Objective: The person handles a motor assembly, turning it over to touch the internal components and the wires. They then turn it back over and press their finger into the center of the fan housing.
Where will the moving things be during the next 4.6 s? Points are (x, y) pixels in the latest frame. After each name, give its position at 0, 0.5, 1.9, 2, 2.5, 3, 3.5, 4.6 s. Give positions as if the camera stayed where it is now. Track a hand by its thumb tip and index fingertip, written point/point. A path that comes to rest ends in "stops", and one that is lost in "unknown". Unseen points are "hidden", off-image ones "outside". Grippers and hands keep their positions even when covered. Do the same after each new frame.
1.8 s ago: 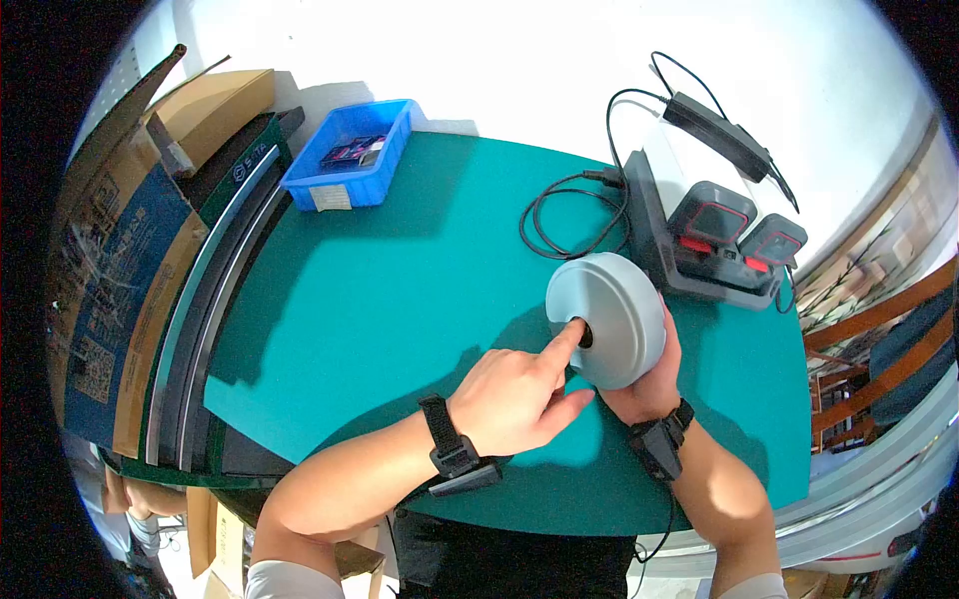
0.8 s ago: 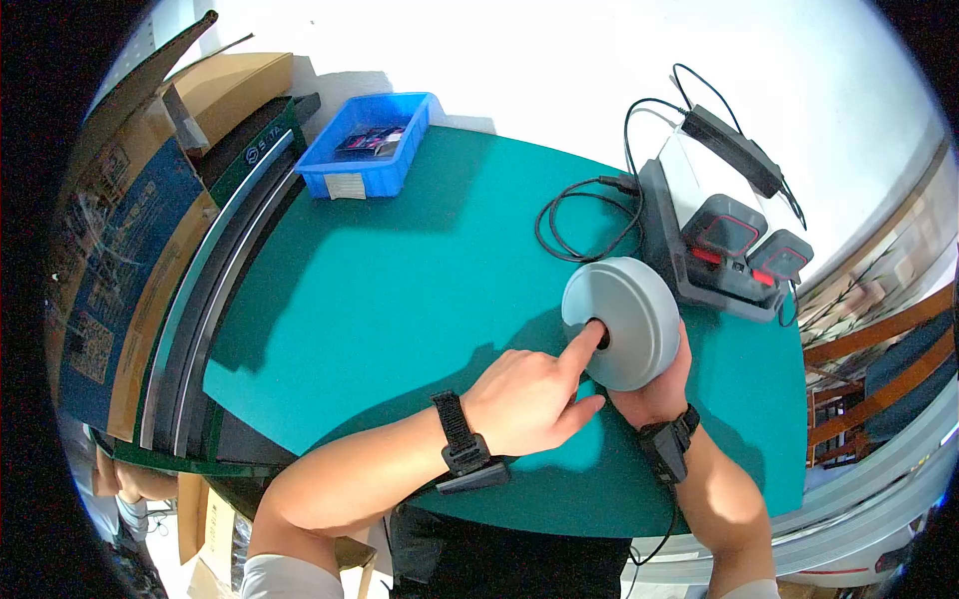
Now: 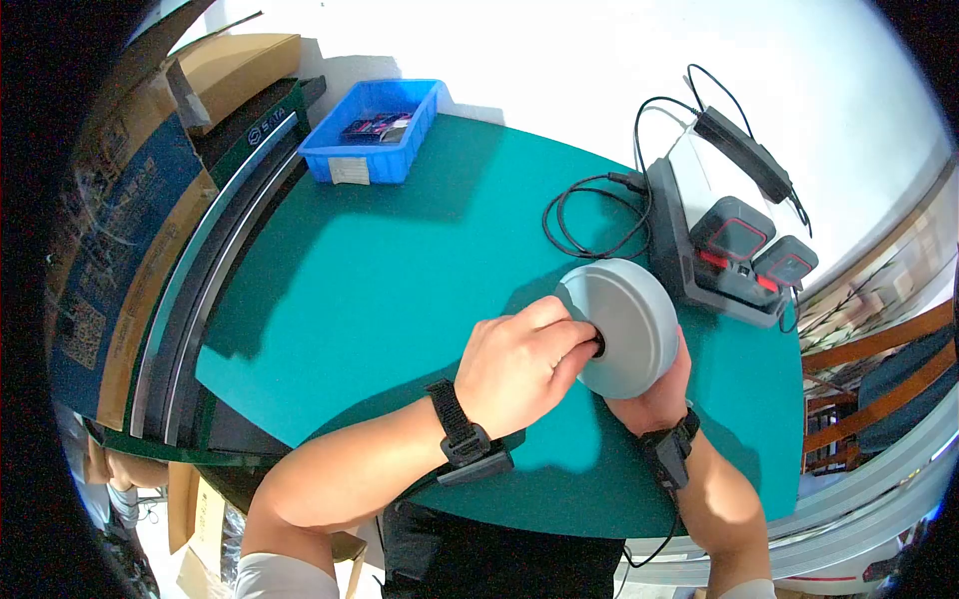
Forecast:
left hand: (585, 348)/(586, 336) (576, 340)/(575, 335) (568, 310)/(562, 310) (569, 311)/(563, 311) (570, 323)/(570, 313) (592, 340)/(580, 284) (616, 426)/(557, 237) (594, 387)/(610, 313)
right hand: (667, 311)/(620, 288) (665, 304)/(610, 286) (678, 304)/(634, 278) (678, 302)/(634, 278) (674, 304)/(631, 282) (672, 303)/(632, 284) (654, 341)/(643, 301) (634, 361)/(628, 332)

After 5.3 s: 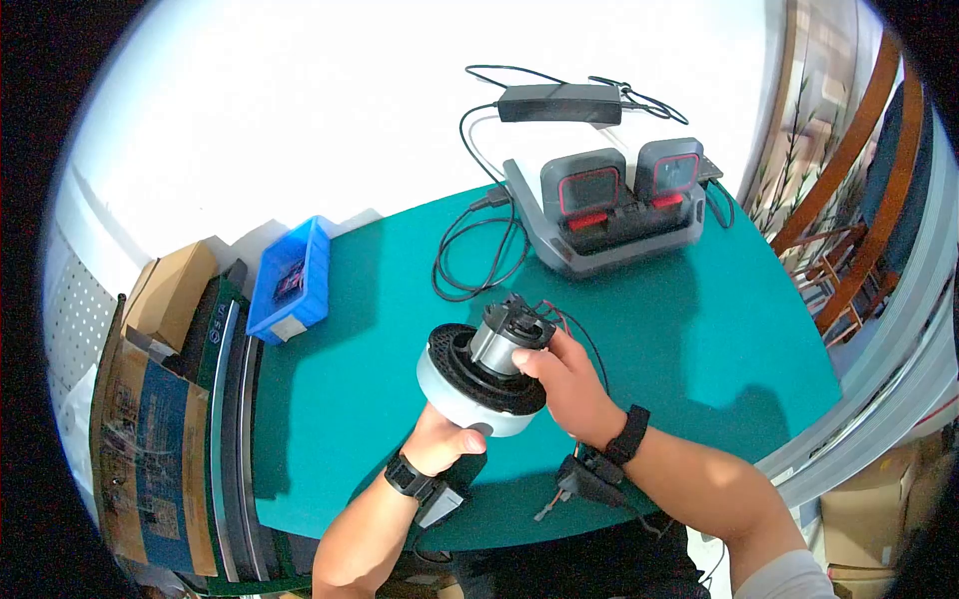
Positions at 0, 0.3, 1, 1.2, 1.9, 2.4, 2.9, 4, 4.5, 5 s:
left hand: (479, 446)/(492, 351) (479, 445)/(492, 349) (465, 438)/(483, 349) (464, 434)/(487, 350) (436, 419)/(478, 352) (443, 416)/(479, 355) (449, 421)/(481, 350) (459, 422)/(483, 349) stops

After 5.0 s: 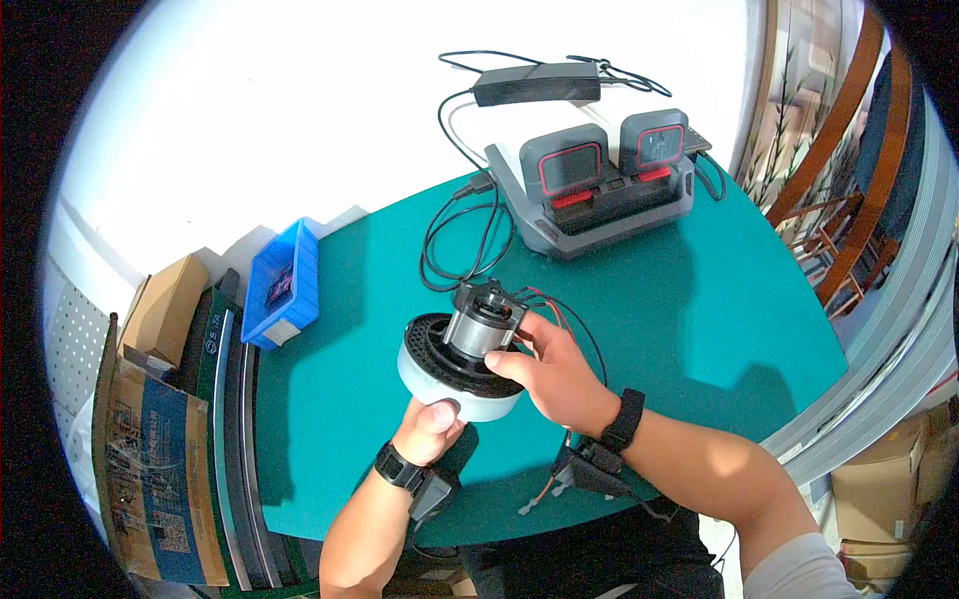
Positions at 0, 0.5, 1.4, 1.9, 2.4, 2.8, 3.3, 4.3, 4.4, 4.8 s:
motor assembly with round gray fan housing and wires: (469, 356) (469, 356) (469, 357) (498, 319) (516, 301) (466, 347) (464, 352) (424, 354) (413, 349) (436, 358)
left hand: (444, 409)/(474, 337) (446, 413)/(472, 338) (450, 413)/(471, 337) (492, 382)/(472, 332) (544, 314)/(477, 321) (456, 401)/(465, 340) (440, 406)/(463, 336) (332, 383)/(433, 330) (336, 389)/(434, 329) (376, 449)/(407, 340)
right hand: (489, 357)/(479, 325) (489, 355)/(478, 325) (487, 351)/(479, 326) (557, 302)/(538, 304) (562, 301)/(536, 308) (514, 331)/(491, 316) (507, 350)/(492, 333) (461, 438)/(474, 320) (457, 444)/(481, 317) (464, 446)/(486, 311)

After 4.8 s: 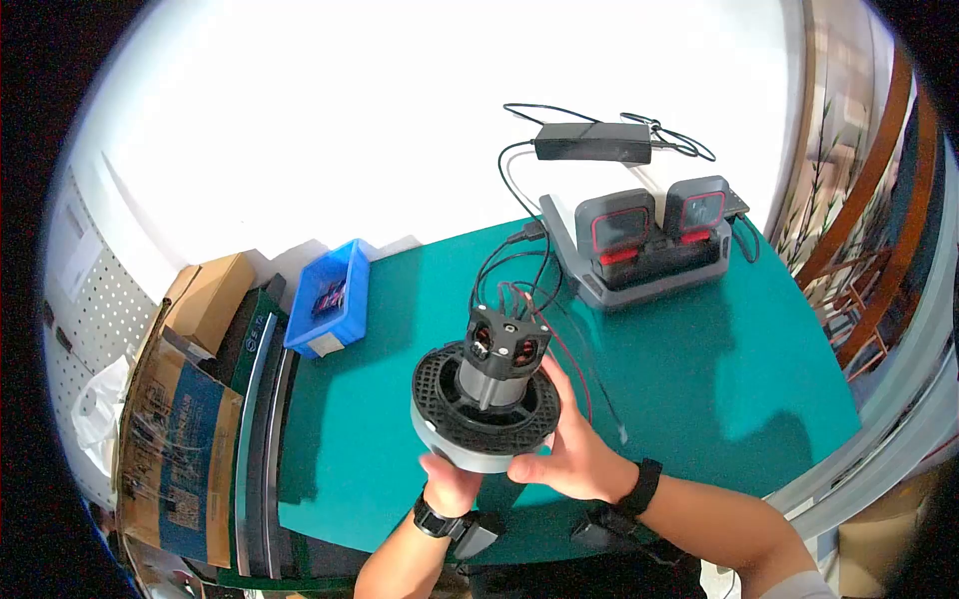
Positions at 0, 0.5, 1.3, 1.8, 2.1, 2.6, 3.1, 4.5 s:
motor assembly with round gray fan housing and wires: (489, 392) (495, 381) (508, 405) (491, 405) (497, 399) (498, 417) (496, 412) (496, 409)
left hand: (426, 465)/(460, 372) (496, 452)/(440, 368) (477, 419)/(479, 375) (491, 428)/(458, 375) (502, 438)/(464, 375) (474, 421)/(461, 386) (469, 415)/(459, 390) (474, 412)/(469, 392)
right hand: (508, 471)/(536, 356) (542, 391)/(524, 355) (556, 369)/(502, 384) (515, 415)/(489, 403) (519, 437)/(498, 394) (543, 376)/(491, 406) (545, 377)/(494, 407) (536, 376)/(494, 404)

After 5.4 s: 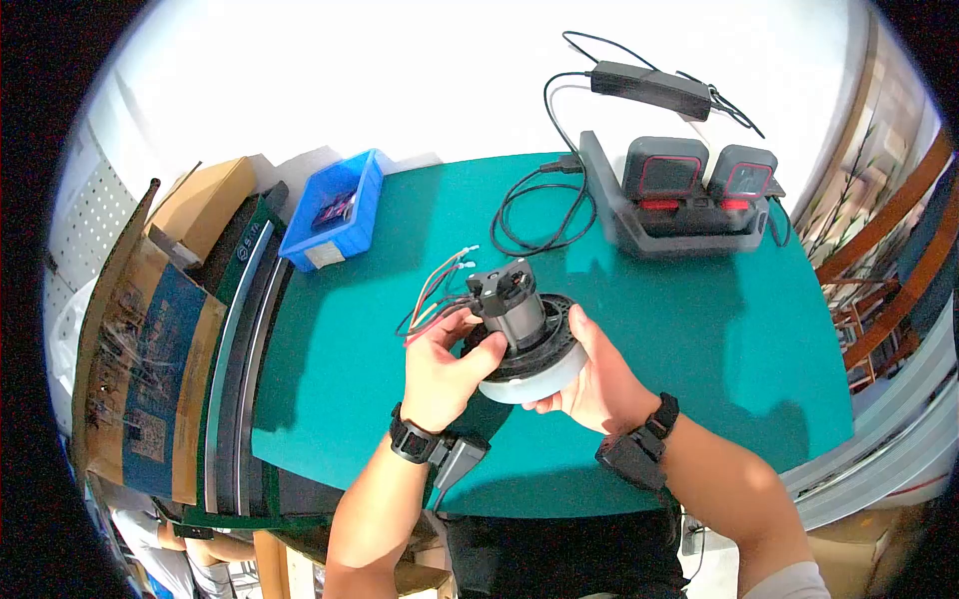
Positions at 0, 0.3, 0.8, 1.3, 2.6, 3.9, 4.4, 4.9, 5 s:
motor assembly with round gray fan housing and wires: (523, 335) (523, 335) (521, 344) (517, 345) (463, 311) (475, 320) stops
left hand: (499, 340)/(492, 315) (501, 342)/(492, 315) (503, 356)/(487, 308) (491, 345)/(480, 315) (405, 291)/(453, 269) (415, 297)/(459, 282) stops
right hand: (573, 306)/(516, 333) (575, 306)/(518, 332) (567, 313)/(516, 341) (562, 317)/(515, 340) (518, 398)/(518, 319) (511, 419)/(526, 323) stops

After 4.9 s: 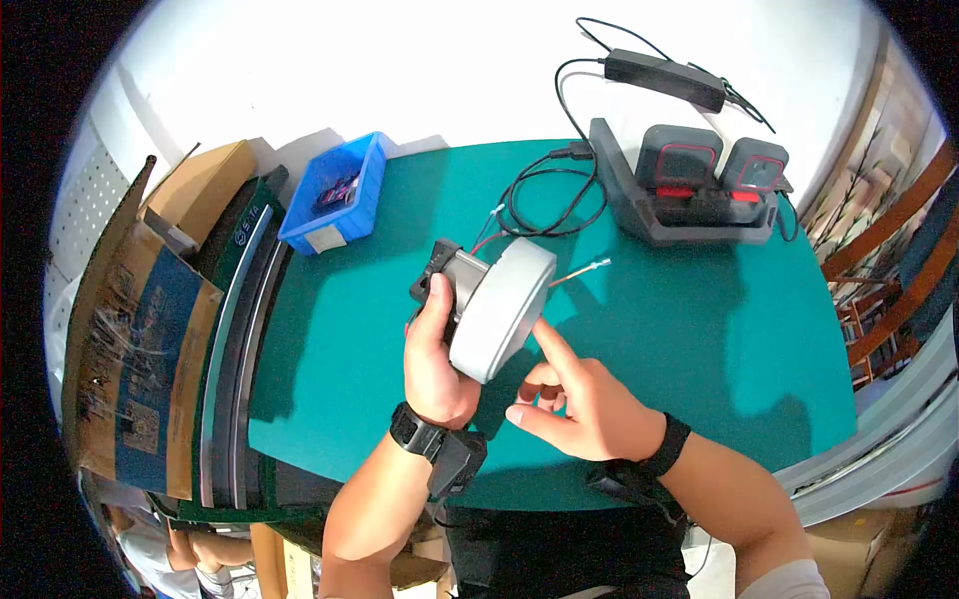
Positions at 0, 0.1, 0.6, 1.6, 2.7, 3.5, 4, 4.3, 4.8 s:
right hand: (520, 417)/(538, 317) (521, 416)/(539, 318) (522, 417)/(536, 315) (522, 411)/(539, 314) (523, 408)/(537, 311) (524, 409)/(539, 314) (525, 406)/(541, 313) (522, 411)/(538, 325) (553, 330)/(549, 303)

